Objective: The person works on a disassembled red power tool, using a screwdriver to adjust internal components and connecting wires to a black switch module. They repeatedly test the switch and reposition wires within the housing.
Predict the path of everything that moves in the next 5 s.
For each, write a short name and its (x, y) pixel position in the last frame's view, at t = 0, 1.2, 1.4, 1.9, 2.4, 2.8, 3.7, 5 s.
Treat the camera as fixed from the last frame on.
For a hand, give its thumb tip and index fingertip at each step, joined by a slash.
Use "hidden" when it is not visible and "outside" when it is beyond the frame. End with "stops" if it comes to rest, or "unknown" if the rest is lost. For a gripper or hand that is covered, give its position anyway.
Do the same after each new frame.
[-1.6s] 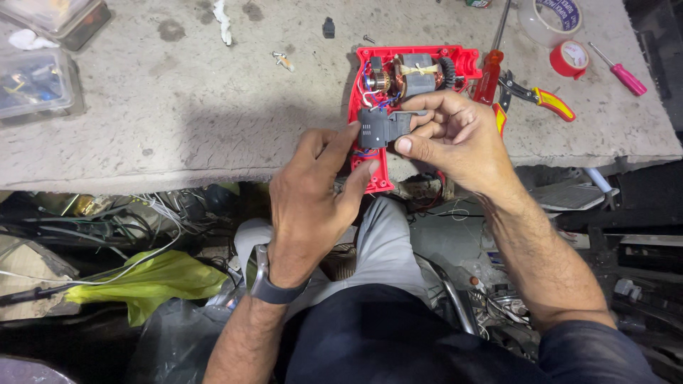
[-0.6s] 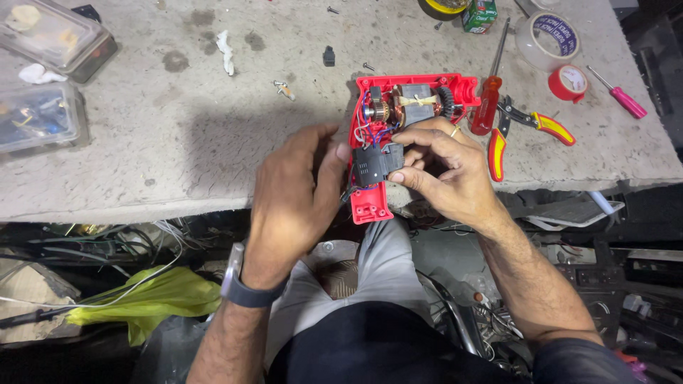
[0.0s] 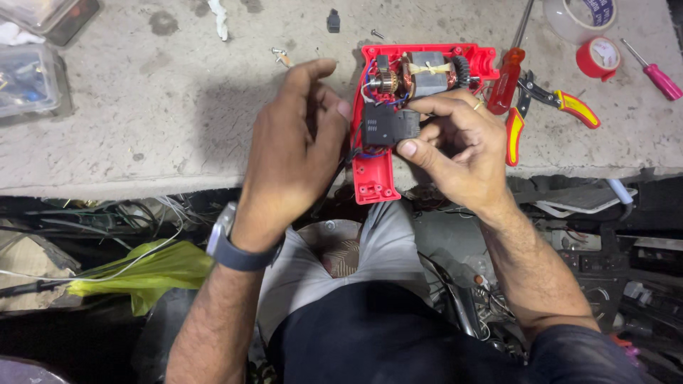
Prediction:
red drill housing with motor: (409, 91) (409, 86) (409, 86) (409, 86) (408, 107) (407, 101) (407, 87) (408, 89)
black trigger switch module: (390, 125) (396, 96) (394, 94) (391, 105) (399, 84) (396, 86) (376, 126) (373, 125)
black power cord: (341, 167) (341, 136) (343, 126) (353, 131) (362, 114) hidden hidden (332, 177)
left hand: (352, 109)/(334, 65) (356, 128)/(322, 70) (353, 124)/(328, 64) (359, 140)/(359, 99) (375, 113)/(371, 56) (361, 109)/(361, 47) (336, 171)/(344, 135) (327, 204)/(316, 184)
right hand: (402, 144)/(413, 108) (418, 118)/(425, 98) (418, 110)/(425, 95) (419, 114)/(425, 98) (431, 89)/(439, 68) (427, 93)/(434, 72) (395, 149)/(395, 119) (384, 158)/(381, 122)

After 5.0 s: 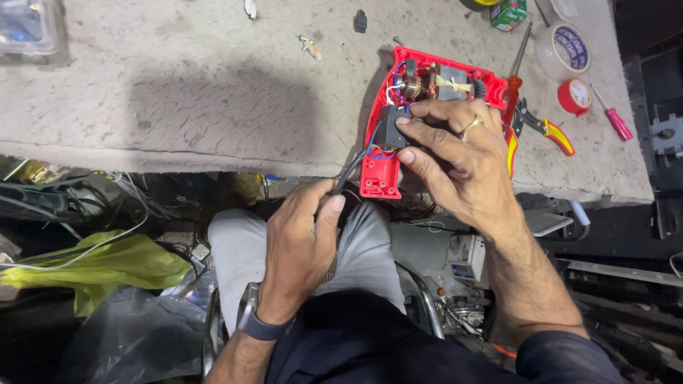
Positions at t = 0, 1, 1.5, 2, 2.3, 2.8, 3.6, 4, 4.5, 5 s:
black power cord: (346, 174) (360, 157) (367, 148) (362, 158) (357, 163) (378, 158) (378, 158) (378, 158) (377, 159) (378, 166)
left hand: (338, 200)/(329, 179) (421, 203)/(390, 145) (370, 160)/(361, 143) (378, 165)/(368, 147) (377, 161)/(368, 147) (386, 166)/(374, 163) (387, 180)/(375, 152) (376, 168)/(374, 149) (383, 170)/(375, 133) (386, 172)/(375, 156)
right hand: (401, 160)/(404, 125) (398, 155)/(397, 123) (395, 152)/(400, 123) (395, 145)/(401, 118) (396, 146)/(401, 120) (392, 152)/(396, 124) (398, 146)/(397, 122) (401, 145)/(400, 123) (401, 146)/(417, 121) (396, 150)/(395, 130)

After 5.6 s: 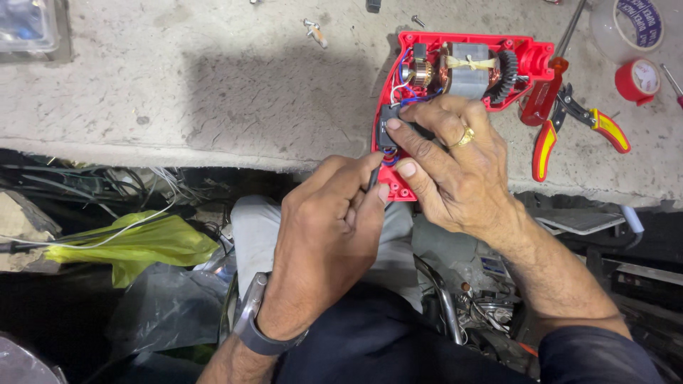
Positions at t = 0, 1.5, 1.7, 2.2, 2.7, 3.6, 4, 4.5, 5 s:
black trigger switch module: (393, 126) (396, 129) (395, 129) (395, 131) (394, 130) (397, 133) (418, 131) (417, 128) (415, 127)
black power cord: (374, 178) (381, 176) (380, 170) (385, 172) (384, 226) (385, 179) hidden hidden hidden
left hand: (382, 193)/(381, 153) (383, 204)/(375, 173) (377, 206)/(375, 173) (386, 224)/(389, 188) (376, 214)/(386, 182) (397, 203)/(364, 159) (402, 200)/(404, 134) (444, 202)/(411, 137) (443, 173)/(412, 137)
right hand: (395, 162)/(391, 126) (407, 155)/(397, 130) (405, 154)/(396, 129) (404, 157)/(395, 133) (405, 157)/(395, 132) (423, 161)/(409, 134) (456, 153)/(455, 99) (477, 137)/(483, 124) (456, 134)/(465, 118)

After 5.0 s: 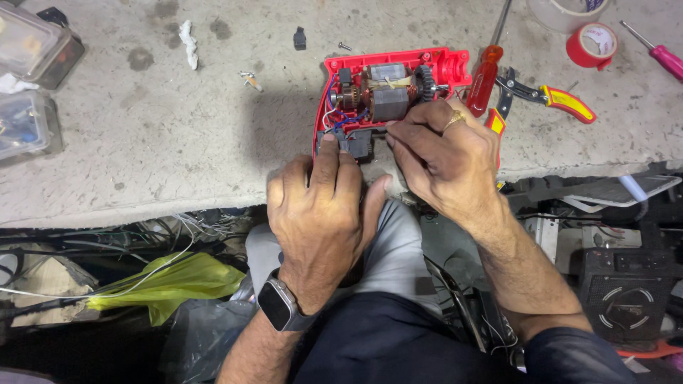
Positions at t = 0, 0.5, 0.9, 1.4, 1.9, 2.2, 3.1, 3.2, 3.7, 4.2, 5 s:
red drill housing with motor: (372, 108) (360, 102) (359, 98) (356, 98) (353, 96) (349, 95) (348, 101) (347, 102) (349, 107) (334, 99) (312, 99)
left hand: (386, 182)/(347, 155) (392, 189)/(357, 137) (391, 194)/(357, 140) (388, 193)/(357, 141) (383, 186)/(355, 139) (381, 186)/(355, 137) (384, 189)/(355, 135) (386, 190)/(355, 136) (404, 197)/(355, 138) (404, 196)/(357, 135) (397, 192)/(351, 137)
right hand: (395, 141)/(395, 126) (389, 148)/(388, 132) (391, 139)/(402, 130) (399, 138)/(402, 124) (390, 140)/(390, 127) (388, 139)/(387, 126) (411, 134)/(418, 120) (455, 170)/(465, 159) (637, 341)/(630, 347) (351, 129)/(339, 108) (377, 141)/(347, 114)

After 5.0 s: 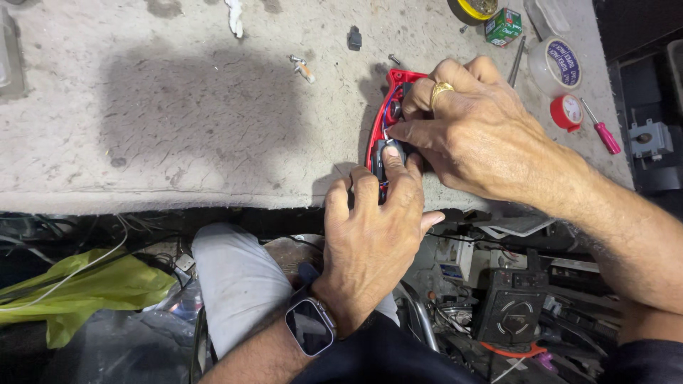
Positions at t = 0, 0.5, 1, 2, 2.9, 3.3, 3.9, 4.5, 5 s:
red drill housing with motor: (401, 115) (410, 122) (380, 141) (418, 143) (452, 166) (452, 166) (424, 163) (427, 123) (434, 109)
black trigger switch module: (390, 156) (392, 160) (385, 150) (390, 159) (408, 175) (405, 179) (397, 178) (407, 141) (399, 132)
black power cord: hidden hidden hidden hidden (387, 246) (387, 246) (372, 270) (381, 228) (378, 211)
small cord clamp with screw: (303, 69) (303, 69) (303, 69) (303, 69) hidden hidden (386, 221) (384, 188) hidden
left hand: (436, 216)/(405, 157) (436, 218)/(412, 157) (434, 214)/(408, 152) (430, 223)/(410, 158) (358, 205)/(401, 152) (351, 208)/(379, 138) (383, 253)/(388, 152) (382, 216)/(397, 131) (377, 190)/(383, 159)
right hand: (420, 164)/(399, 133) (402, 136)/(399, 117) (395, 148)/(378, 124) (366, 129)/(365, 102) (279, 84)/(298, 75) (406, 145)/(411, 135) (396, 227)/(399, 213) (401, 197)/(396, 184) (392, 187)/(387, 168)

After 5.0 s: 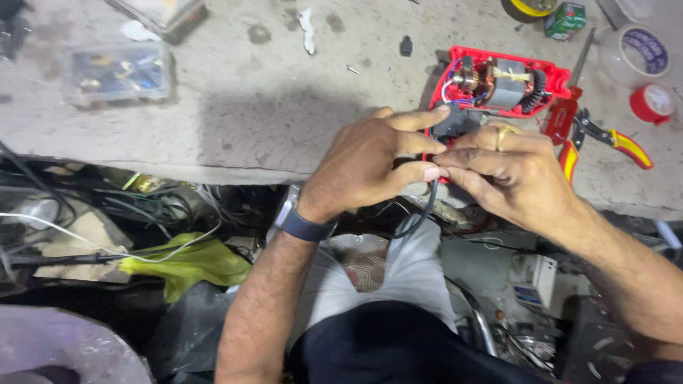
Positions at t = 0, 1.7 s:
red drill housing with motor: (486, 96) (495, 107)
black power cord: (432, 195) (435, 212)
left hand: (431, 175)/(439, 148) (434, 186)/(436, 168)

